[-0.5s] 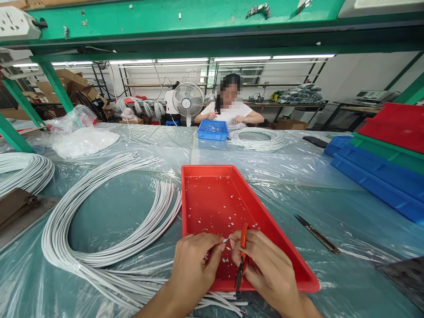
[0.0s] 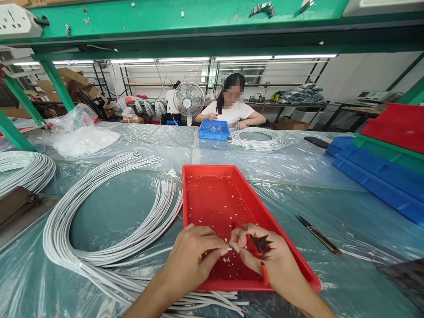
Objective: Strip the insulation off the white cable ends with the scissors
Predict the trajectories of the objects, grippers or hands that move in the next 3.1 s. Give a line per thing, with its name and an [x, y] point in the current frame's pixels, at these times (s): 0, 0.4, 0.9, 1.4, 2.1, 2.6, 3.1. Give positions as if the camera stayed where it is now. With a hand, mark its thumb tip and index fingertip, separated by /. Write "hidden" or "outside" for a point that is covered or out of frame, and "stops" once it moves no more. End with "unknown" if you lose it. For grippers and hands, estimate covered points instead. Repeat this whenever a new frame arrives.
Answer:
orange-handled scissors: [258, 250] [256, 248] [252, 245] [250, 244] [244, 247] [240, 252] [233, 261]
single white cable: [225, 250] [221, 234] [222, 237] [222, 237] [225, 238] [225, 239] [219, 237]
left hand: [225, 248]/[234, 256] [221, 234]/[224, 245] [222, 234]/[226, 251] [223, 234]/[224, 249] [222, 241]/[227, 254] [220, 245]/[229, 251] [212, 242]/[221, 243]
right hand: [239, 250]/[245, 251] [232, 246]/[242, 247] [231, 240]/[236, 239] [230, 236]/[236, 241] [236, 246]/[237, 245] [239, 249]/[235, 253] [233, 252]/[227, 261]

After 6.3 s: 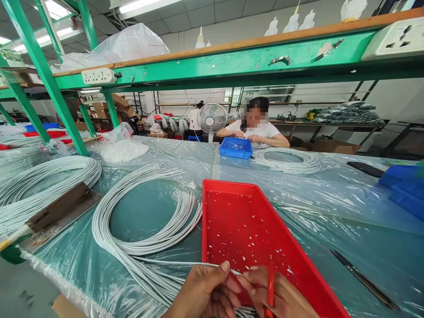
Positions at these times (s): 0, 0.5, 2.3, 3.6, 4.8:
orange-handled scissors: [270, 290] [262, 282] [258, 250] [252, 263] hidden
single white cable: [202, 264] [207, 244] [210, 236] [208, 232] hidden
left hand: [233, 259]/[242, 293] [231, 247]/[237, 267] [231, 239]/[229, 232] [229, 236]/[226, 242] unknown
right hand: [247, 297]/[240, 291] [244, 270]/[248, 275] [238, 245]/[245, 248] [235, 253]/[240, 258] unknown

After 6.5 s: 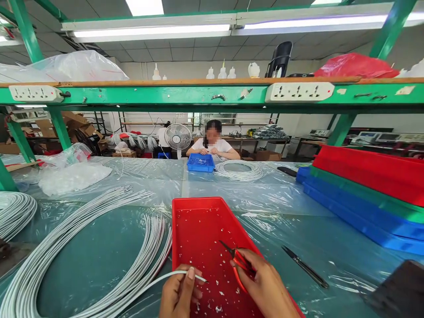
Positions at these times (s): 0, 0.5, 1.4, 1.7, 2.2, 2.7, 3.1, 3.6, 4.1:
orange-handled scissors: [239, 261] [250, 259] [231, 261] [231, 268] [235, 260] [243, 291] [240, 287] [236, 295] [222, 303]
single white cable: [174, 273] [176, 271] [176, 268] [176, 266] [171, 259] [180, 270] [182, 270] [182, 276] [182, 279]
left hand: [195, 266]/[202, 276] [196, 266]/[202, 274] [194, 267]/[198, 269] [195, 267]/[198, 267] [189, 260]/[191, 256] [197, 269]/[201, 263] [202, 273]/[209, 273] [202, 273]/[211, 278] [205, 279]/[212, 282]
right hand: [236, 260]/[232, 255] [247, 261]/[240, 250] [231, 264]/[230, 264] [229, 270]/[239, 276] [234, 265]/[234, 267] [222, 280]/[236, 286] [217, 283]/[231, 291] [216, 289]/[226, 297] [231, 307]/[225, 307]

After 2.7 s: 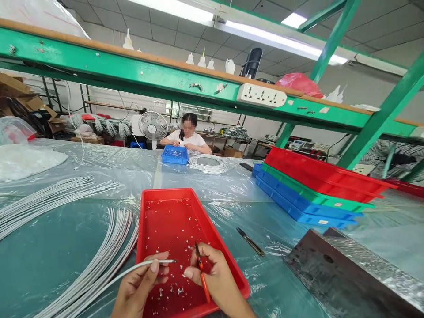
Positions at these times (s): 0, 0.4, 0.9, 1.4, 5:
orange-handled scissors: [202, 272] [200, 270] [195, 277] [182, 287] [199, 275]
single white cable: [142, 263] [144, 264] [144, 269] stops
left hand: [160, 260]/[166, 253] [165, 264]/[172, 262] [164, 264]/[173, 266] [167, 268]/[175, 270] [163, 267]/[172, 267]
right hand: [184, 266]/[196, 269] [179, 270]/[192, 274] [178, 275]/[187, 281] [190, 289]/[185, 291] [178, 279]/[192, 287]

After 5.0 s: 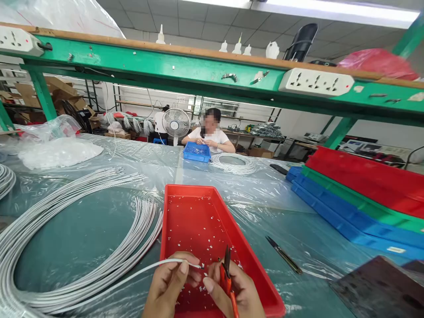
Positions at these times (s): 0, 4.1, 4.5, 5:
orange-handled scissors: [227, 279] [224, 282] [225, 307] [225, 307]
single white cable: [169, 261] [169, 277] [177, 276] [183, 269]
left hand: [190, 262]/[198, 265] [122, 248]/[133, 232] [199, 291]/[203, 285] [189, 277]/[194, 270]
right hand: [204, 277]/[218, 289] [204, 282]/[214, 284] [212, 289]/[214, 294] [217, 290]/[218, 295]

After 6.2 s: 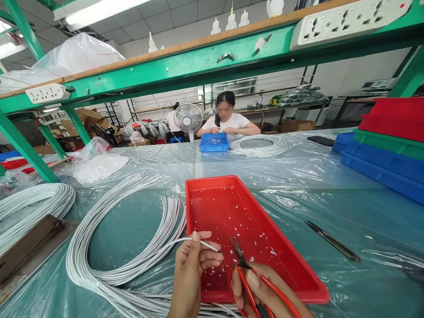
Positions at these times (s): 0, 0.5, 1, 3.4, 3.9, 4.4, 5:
orange-handled scissors: [248, 276] [261, 260] [258, 265] hidden hidden hidden [243, 273]
single white cable: [189, 238] [201, 261] [203, 261] [181, 237] [180, 238] [190, 253] [193, 259]
left hand: [200, 231]/[211, 235] [226, 257]/[218, 252] [227, 257]/[219, 257] [203, 246]/[204, 229] [203, 245]/[207, 241] [214, 252]/[216, 251] [217, 254]/[220, 252]
right hand: [241, 269]/[236, 298] [236, 258]/[247, 258] [235, 255]/[246, 259] unknown

